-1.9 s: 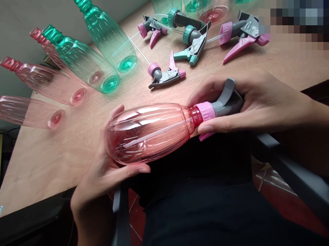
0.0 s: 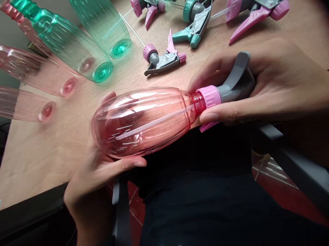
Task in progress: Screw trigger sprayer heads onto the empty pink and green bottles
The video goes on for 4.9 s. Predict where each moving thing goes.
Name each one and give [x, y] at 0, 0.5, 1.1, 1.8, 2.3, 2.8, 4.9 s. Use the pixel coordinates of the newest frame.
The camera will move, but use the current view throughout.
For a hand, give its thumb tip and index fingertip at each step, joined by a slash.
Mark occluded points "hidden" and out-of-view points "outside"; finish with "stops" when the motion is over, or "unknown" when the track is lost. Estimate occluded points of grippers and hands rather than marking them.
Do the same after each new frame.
pink plastic bottle: [143, 122] [143, 123] [147, 126] stops
pink and grey trigger sprayer head: [231, 86] [231, 87] [229, 90] [229, 89] [229, 90] stops
left hand: [149, 168]/[111, 96] [149, 169]/[113, 95] [148, 166]/[114, 97] [148, 165]/[114, 97] [150, 167]/[108, 95] [128, 181]/[113, 96] [128, 180]/[110, 96]

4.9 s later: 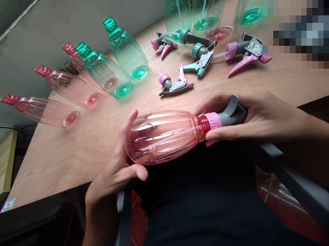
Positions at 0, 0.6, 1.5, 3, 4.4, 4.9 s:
left hand: [148, 181]/[136, 113] [160, 177]/[138, 113] [161, 174]/[138, 113] [158, 175]/[139, 113] stops
right hand: [207, 144]/[197, 121] [207, 138]/[196, 121] [204, 143]/[196, 121] [207, 141]/[196, 121] [204, 137]/[196, 121] [205, 135]/[196, 120]

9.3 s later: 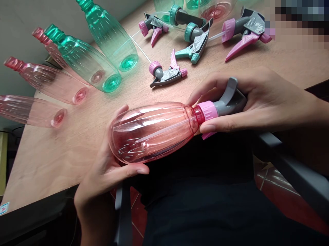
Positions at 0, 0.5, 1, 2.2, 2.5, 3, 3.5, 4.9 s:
pink plastic bottle: [153, 133] [153, 133] [154, 133] [153, 134] [153, 133] [153, 133] [154, 132] [165, 131]
left hand: [150, 175]/[126, 108] [152, 173]/[128, 109] [151, 174]/[128, 108] [151, 178]/[126, 107] [151, 175]/[124, 105] [152, 175]/[122, 105] [153, 169]/[122, 106] [158, 171]/[135, 113]

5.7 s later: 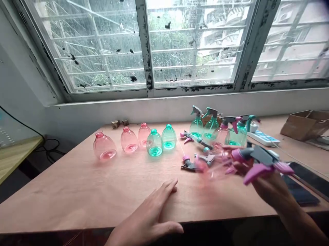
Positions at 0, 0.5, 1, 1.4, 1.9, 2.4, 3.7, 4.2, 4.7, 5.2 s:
pink plastic bottle: [227, 160] [237, 144] [236, 146] [240, 146] stops
pink plastic bottle: [129, 141] [129, 141] [129, 141] [129, 141] [129, 146] [143, 185] [166, 188] [171, 189] stops
pink and grey trigger sprayer head: [191, 165] [191, 165] [191, 165] [191, 165] [191, 165] [196, 179] [264, 180] [261, 188] [209, 186] [210, 191]
left hand: [182, 235]/[176, 182] [179, 225]/[178, 182] [171, 213]/[173, 182] [158, 138]/[155, 122] [136, 135]/[134, 130] [151, 194]/[133, 169] [167, 198]/[160, 177] [171, 202]/[167, 176] [172, 206]/[160, 173] [172, 209]/[159, 167]

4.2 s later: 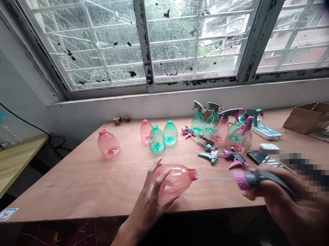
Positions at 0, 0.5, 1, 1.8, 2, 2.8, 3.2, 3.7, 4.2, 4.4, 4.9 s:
pink plastic bottle: [174, 182] [173, 184] [176, 186] [178, 185] stops
pink and grey trigger sprayer head: [260, 181] [209, 180] [212, 185] [214, 182] stops
left hand: [173, 193]/[170, 171] [175, 197]/[163, 168] [175, 200]/[162, 162] [171, 194]/[161, 165] [174, 198]/[160, 164] [178, 210]/[162, 163] [174, 200]/[163, 164] [175, 207]/[163, 164] unknown
right hand: [251, 186]/[229, 172] [209, 169]/[204, 174] [205, 171]/[203, 178] [201, 186]/[198, 178] [200, 187]/[198, 178] [201, 183]/[199, 175] [201, 185]/[198, 177] stops

